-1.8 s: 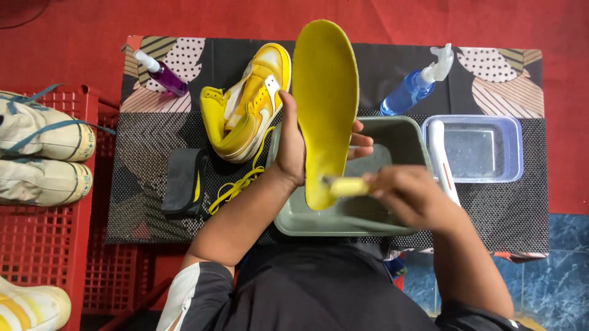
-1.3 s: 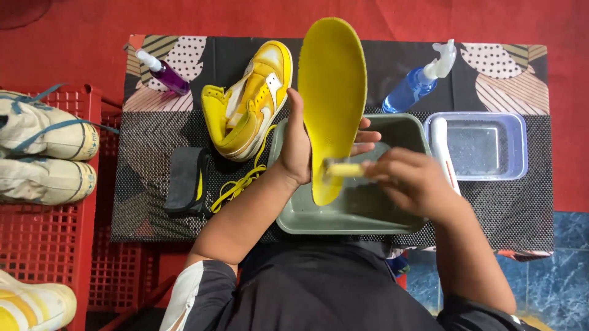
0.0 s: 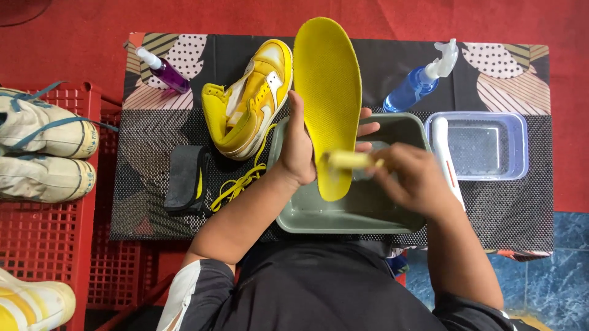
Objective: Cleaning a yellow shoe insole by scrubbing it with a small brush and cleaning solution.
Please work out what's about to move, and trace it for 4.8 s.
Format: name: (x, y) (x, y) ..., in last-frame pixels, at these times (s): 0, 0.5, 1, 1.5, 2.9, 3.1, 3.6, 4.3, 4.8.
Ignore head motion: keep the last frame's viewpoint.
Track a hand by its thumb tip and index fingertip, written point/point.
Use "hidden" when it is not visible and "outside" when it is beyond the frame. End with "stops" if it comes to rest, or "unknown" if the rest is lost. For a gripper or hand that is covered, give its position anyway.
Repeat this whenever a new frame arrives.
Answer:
yellow shoe insole: (330, 109) (345, 118) (351, 120) (352, 118) (341, 118) (344, 120) (341, 120) (338, 121) (347, 125)
small yellow brush: (357, 161) (358, 168) (359, 159) (359, 158) (376, 134) (384, 129) (360, 156) (361, 167) (374, 142)
left hand: (290, 89)/(356, 100) (301, 99)/(365, 116) (313, 101)/(375, 120) (312, 100)/(370, 117) (303, 97)/(357, 105) (311, 101)/(362, 114) (309, 102)/(366, 118) (307, 94)/(357, 104) (318, 97)/(365, 109)
right hand: (371, 170)/(373, 162) (368, 175)/(380, 174) (367, 165)/(375, 161) (372, 166)/(377, 163) (386, 146)/(394, 143) (395, 138)/(401, 136) (370, 163)/(376, 163) (371, 175)/(375, 170) (383, 154)/(389, 150)

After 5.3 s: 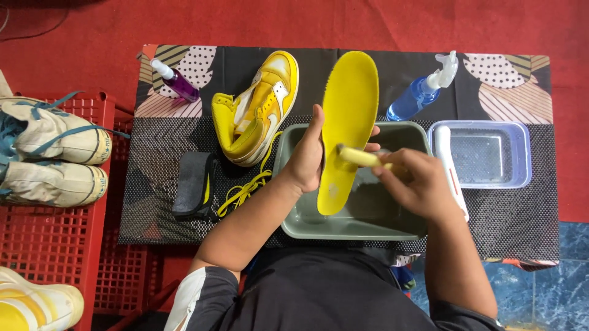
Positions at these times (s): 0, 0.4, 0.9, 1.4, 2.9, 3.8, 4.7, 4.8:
yellow shoe insole: (347, 131) (343, 130) (340, 130) (338, 131) (340, 127) (337, 122) stops
small yellow brush: (368, 160) (374, 156) (367, 166) (371, 152) (353, 183) (353, 191) (366, 184) (362, 178)
left hand: (319, 106)/(367, 118) (313, 102)/(365, 113) (312, 104)/(360, 115) (310, 104)/(361, 115) (307, 108)/(358, 117) (307, 106)/(357, 114) (301, 102)/(350, 105) (303, 104)/(352, 107)
right hand: (378, 172)/(383, 164) (380, 169)/(385, 161) (377, 175)/(380, 169) (382, 167)/(386, 157) (361, 188)/(366, 187) (361, 198)/(362, 194) (378, 193)/(377, 185) (374, 190)/(374, 183)

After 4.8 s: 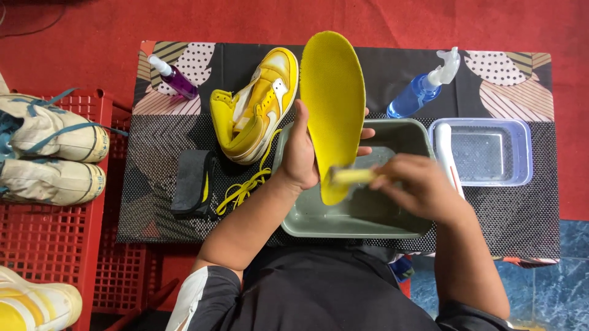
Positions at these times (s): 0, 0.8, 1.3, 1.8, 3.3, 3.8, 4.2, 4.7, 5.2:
yellow shoe insole: (334, 117) (344, 124) (344, 126) (361, 141) (357, 163) (349, 155) (343, 150) (346, 151) (336, 147)
small yellow brush: (362, 176) (385, 134) (442, 137) (407, 127) (385, 131) (368, 143) (351, 164) (363, 152) (349, 172)
left hand: (302, 101)/(351, 103) (310, 104)/(361, 105) (304, 107)/(368, 107) (335, 113)/(379, 130) (339, 120)/(381, 136) (323, 110)/(366, 116) (312, 102)/(363, 106) (314, 106)/(368, 108) (294, 96)/(357, 105)
right hand: (374, 188)/(374, 181) (393, 147)/(399, 139) (442, 158)/(458, 144) (414, 143)/(420, 132) (395, 146)/(397, 137) (381, 161)/(381, 150) (366, 176)/(361, 168) (373, 169)/(370, 153) (364, 184)/(359, 175)

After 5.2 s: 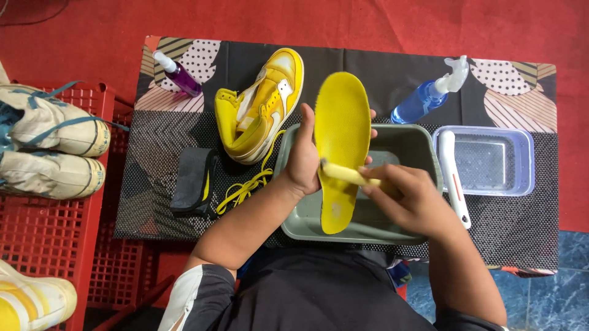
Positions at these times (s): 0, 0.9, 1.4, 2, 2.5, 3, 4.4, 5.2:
yellow shoe insole: (341, 151) (343, 148) (338, 145) (342, 146) (341, 146) (340, 147) (331, 133) (337, 116)
small yellow brush: (353, 177) (370, 165) (478, 155) (482, 179) (480, 179) (491, 181) (494, 185) (495, 187)
left hand: (302, 98)/(365, 110) (319, 101)/(365, 110) (312, 102)/(360, 104) (321, 105)/(364, 107) (321, 105)/(364, 108) (321, 105)/(363, 107) (328, 124)/(345, 110) (325, 126)/(351, 97)
right hand: (368, 189)/(363, 180) (384, 174)/(384, 170) (482, 171)/(490, 157) (485, 193)/(488, 184) (475, 195)/(483, 183) (487, 199)/(496, 185) (490, 200)/(500, 192) (492, 202)/(500, 195)

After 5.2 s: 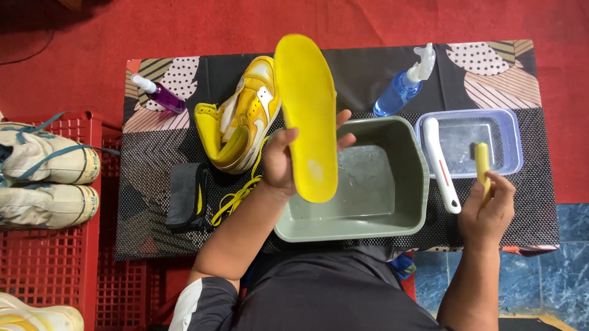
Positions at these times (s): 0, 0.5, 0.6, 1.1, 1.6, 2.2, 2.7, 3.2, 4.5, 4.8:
yellow shoe insole: (309, 118) (305, 106) (305, 103) (319, 108) (318, 111) (323, 112) (322, 111) (321, 108) (313, 106) (314, 104)
small yellow brush: (483, 168) (485, 169) (497, 166) (348, 189) (344, 164) (342, 193) (349, 154) (349, 180) (334, 171) (340, 165)
left hand: (297, 130)/(321, 98) (296, 129)/(323, 97) (294, 117)/(324, 96) (298, 112)/(340, 110) (292, 107)/(341, 109) (291, 108)/(346, 111) (295, 110)/(347, 112) (286, 111)/(348, 116) (283, 111)/(338, 113) (283, 111)/(342, 117)
right hand: (482, 184)/(489, 176) (485, 184)/(491, 177) (499, 182)/(504, 172) (368, 198)/(351, 183) (370, 177)/(356, 161) (363, 195)/(344, 188) (375, 169)/(359, 152) (376, 192)/(358, 175) (357, 186)/(341, 171) (362, 178)/(346, 162)

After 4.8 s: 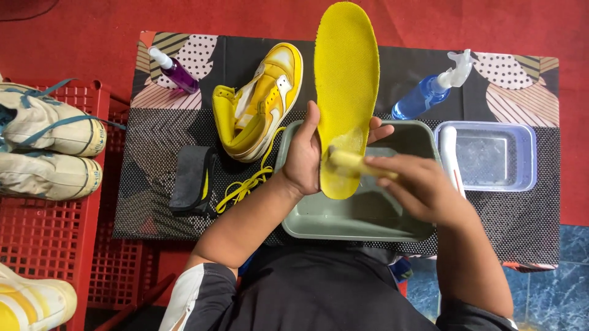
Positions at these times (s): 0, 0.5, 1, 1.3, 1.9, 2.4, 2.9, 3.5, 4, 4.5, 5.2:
yellow shoe insole: (345, 99) (342, 99) (343, 97) (344, 99) (348, 99) (347, 98) (363, 106) (369, 109) (354, 100) (346, 98) (354, 101)
small yellow brush: (362, 165) (359, 186) (365, 190) (362, 194) (382, 174) (371, 199) (363, 196) (367, 169) (388, 158) (359, 192) (378, 172)
left hand: (311, 102)/(374, 116) (312, 105)/(369, 106) (314, 101)/(372, 104) (315, 101)/(372, 107) (319, 102)/(371, 112) (316, 103)/(372, 114) (332, 111)/(386, 126) (329, 112)/(387, 131) (319, 105)/(384, 122) (316, 105)/(374, 115) (324, 107)/(381, 120)
right hand: (383, 181)/(369, 162) (383, 198)/(364, 181) (389, 200)/(370, 185) (383, 204)/(364, 190) (402, 190)/(388, 172) (390, 211)/(370, 197) (388, 204)/(370, 188) (386, 184)/(372, 168) (405, 179)/(399, 158) (377, 206)/(360, 189) (400, 185)/(387, 171)

